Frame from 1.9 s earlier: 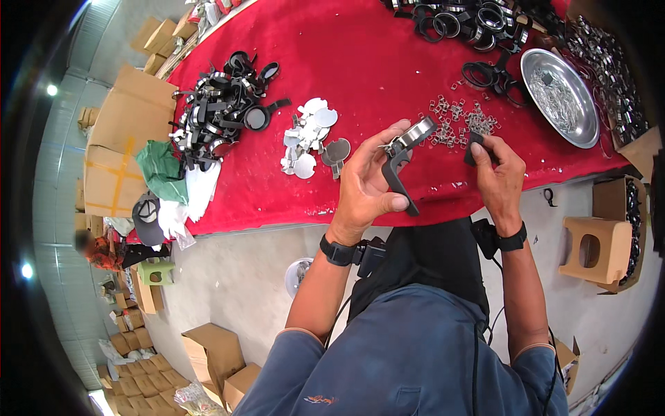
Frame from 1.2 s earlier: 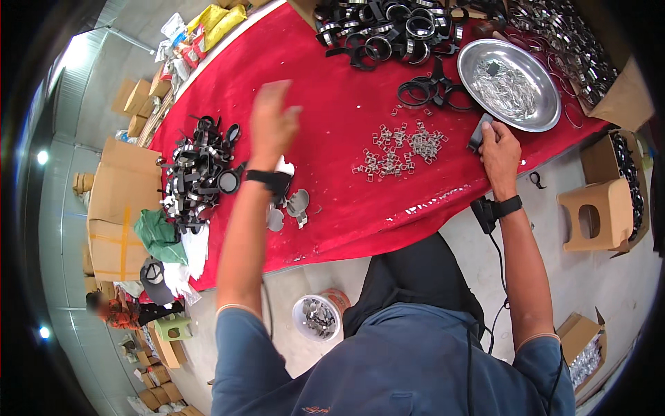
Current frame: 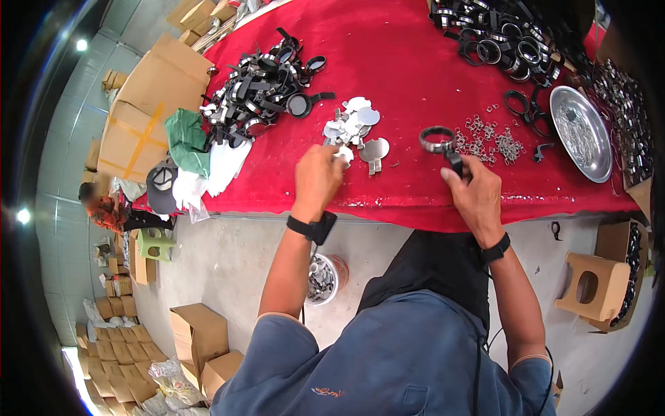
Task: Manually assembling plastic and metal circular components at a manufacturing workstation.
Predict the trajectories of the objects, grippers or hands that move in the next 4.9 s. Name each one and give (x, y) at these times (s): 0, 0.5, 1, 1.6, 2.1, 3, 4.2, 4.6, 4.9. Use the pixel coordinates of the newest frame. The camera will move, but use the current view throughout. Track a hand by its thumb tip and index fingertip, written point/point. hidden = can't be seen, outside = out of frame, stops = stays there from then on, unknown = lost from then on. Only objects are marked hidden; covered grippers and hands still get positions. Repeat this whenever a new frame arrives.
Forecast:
steel-banded ring with black handle: (441, 142) (446, 137) (444, 136) (445, 135) (445, 135) (447, 138) (441, 144) (424, 150) (425, 150)
round metal lid with tab: (344, 156) (332, 157) (324, 155) (347, 167) (433, 160) (449, 131) (441, 135) (423, 142) (425, 141)
left hand: (351, 159)/(343, 150) (339, 164)/(328, 152) (334, 156)/(313, 150) (331, 156)/(336, 164) (426, 161)/(429, 151) (447, 145)/(441, 126) (434, 148)/(433, 132) (413, 155)/(414, 138) (422, 178)/(423, 146)
right hand: (442, 176)/(455, 162) (449, 169)/(462, 155) (450, 169)/(459, 158) (433, 171)/(437, 150) (458, 164)/(453, 161) (457, 140)/(458, 135) (452, 139)/(456, 140) (434, 142)/(435, 147) (435, 141)/(436, 147)

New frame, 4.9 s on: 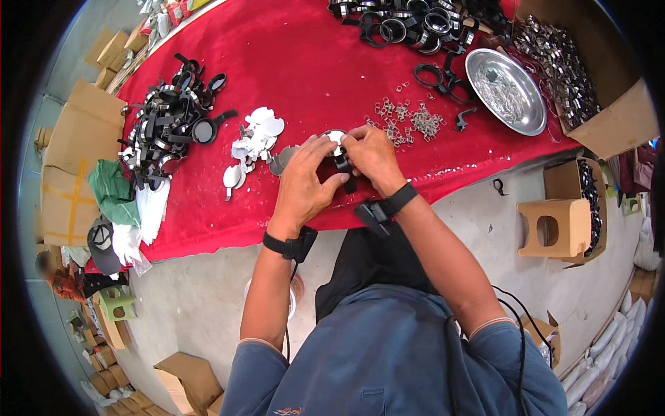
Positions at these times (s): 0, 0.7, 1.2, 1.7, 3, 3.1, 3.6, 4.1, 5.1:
steel-banded ring with black handle: (337, 148) (337, 146) (336, 141) (337, 141) stops
small wire spring: hidden hidden hidden (401, 85) (343, 134) (343, 136) hidden hidden hidden
left hand: (338, 177)/(333, 144) (343, 175)/(334, 143) (342, 169)/(335, 137) (346, 166)/(336, 135) (334, 138)/(335, 125) (334, 139)/(335, 126) (333, 140)/(333, 130) stops
right hand: (346, 135)/(349, 141) (404, 83)/(412, 80) (412, 75)/(411, 71) (399, 77)/(397, 75) (354, 140)/(349, 134) (355, 142)/(350, 135) (356, 152)/(351, 141) (503, 94)/(503, 90) (470, 93)/(467, 96)

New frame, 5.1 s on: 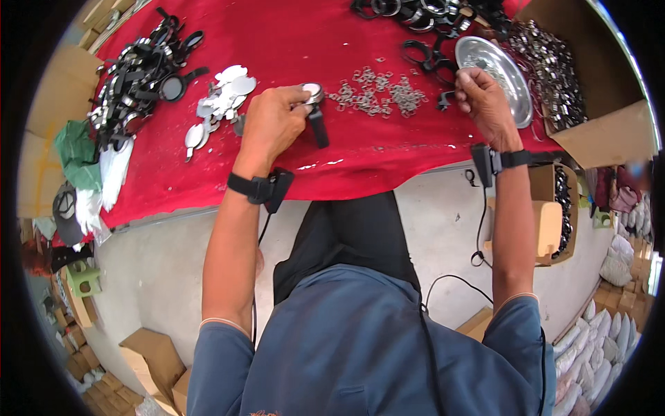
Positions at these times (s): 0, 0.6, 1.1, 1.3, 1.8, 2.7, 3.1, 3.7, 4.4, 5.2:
thin metal hinge pin: (459, 71) (348, 110) (327, 99) (323, 99) (321, 98) (318, 98) (314, 98) stops
right hand: (460, 74)/(456, 77) (350, 108)/(342, 101) (329, 95)/(325, 99) (326, 96)/(322, 101) (324, 93)/(321, 101) (321, 94)/(322, 101) (318, 95)/(318, 102) (316, 96)/(315, 104) (315, 96)/(314, 101) (317, 116)/(316, 100)

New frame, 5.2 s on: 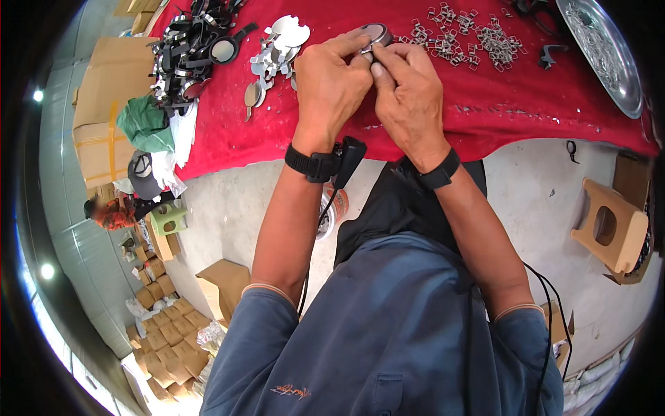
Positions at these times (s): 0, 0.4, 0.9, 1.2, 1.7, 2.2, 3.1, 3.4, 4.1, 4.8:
small black plastic lever piece: (550, 54) (548, 54) (547, 55) (563, 50) (416, 38) (407, 39) (411, 71) (481, 60) hidden hidden
steel-banded ring with black handle: (375, 42) (381, 43) (376, 51) (380, 50) (388, 49) (388, 51) (387, 51) (355, 60) hidden hidden
round metal lid with tab: (373, 33) (379, 33) (373, 42) (375, 41) (383, 39) (381, 41) (383, 42) (362, 43) hidden hidden
left hand: (365, 51)/(365, 31) (378, 62)/(370, 34) (388, 86)/(372, 43) (397, 85)/(378, 40) (411, 94)/(386, 42) (401, 73)/(390, 44) (403, 91)/(380, 36) (346, 125)/(355, 35) (141, 42)/(125, 28) outside
right hand: (378, 66)/(375, 47) (519, 47)/(515, 24) (554, 53)/(562, 50) (553, 50)/(565, 63) (424, 63)/(423, 41) (398, 64)/(412, 42) (412, 78)/(421, 75) (481, 68)/(485, 64) (556, 69)/(560, 49) (559, 69)/(561, 55)

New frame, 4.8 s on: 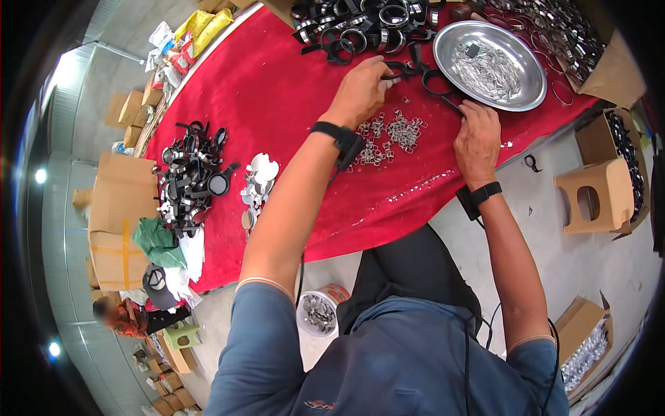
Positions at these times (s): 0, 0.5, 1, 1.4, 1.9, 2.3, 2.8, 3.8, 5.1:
steel-banded ring with black handle: (393, 71) (330, 225) (329, 166) (328, 167) (323, 170) (323, 170) (323, 170) (332, 170) (333, 169)
round metal lid with tab: (284, 197) (284, 197) (284, 197) (290, 192) (281, 193) (291, 199) (303, 186) (325, 164) (325, 164)
left hand: (385, 82)/(388, 70) (318, 201)/(338, 205) (283, 207)/(276, 199) (302, 196)/(286, 193) (287, 186)/(289, 184) (301, 182)/(308, 180) (312, 168)/(301, 153) (341, 171)/(331, 154) (324, 176)/(309, 157)
right hand: (465, 117)/(462, 105) (368, 226)/(345, 197) (339, 195)/(352, 182) (343, 190)/(354, 168) (322, 206)/(324, 185) (324, 205)/(318, 190) (350, 152)/(353, 143) (346, 163)/(348, 158) (336, 158)/(346, 151)

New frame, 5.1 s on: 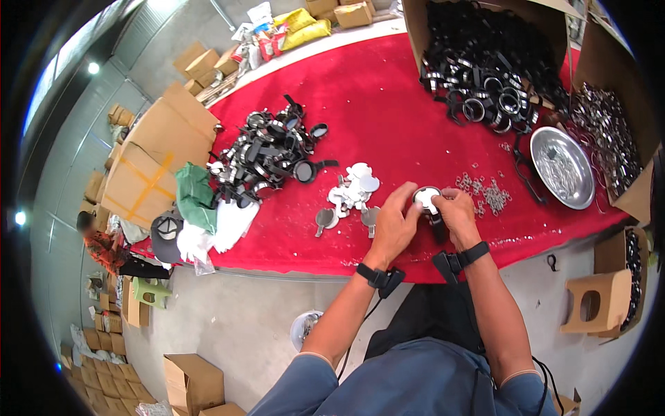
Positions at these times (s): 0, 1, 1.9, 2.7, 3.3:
small wire spring: hidden hidden (490, 195) (438, 198) (444, 209)
left hand: (419, 206)/(410, 186) (427, 222)/(427, 194) (429, 221)/(427, 192) (430, 217)/(428, 192) (436, 225)/(432, 197)
right hand: (430, 196)/(434, 194) (489, 213)/(491, 208) (493, 194)/(492, 192) (448, 201)/(445, 195) (453, 212)/(449, 204)

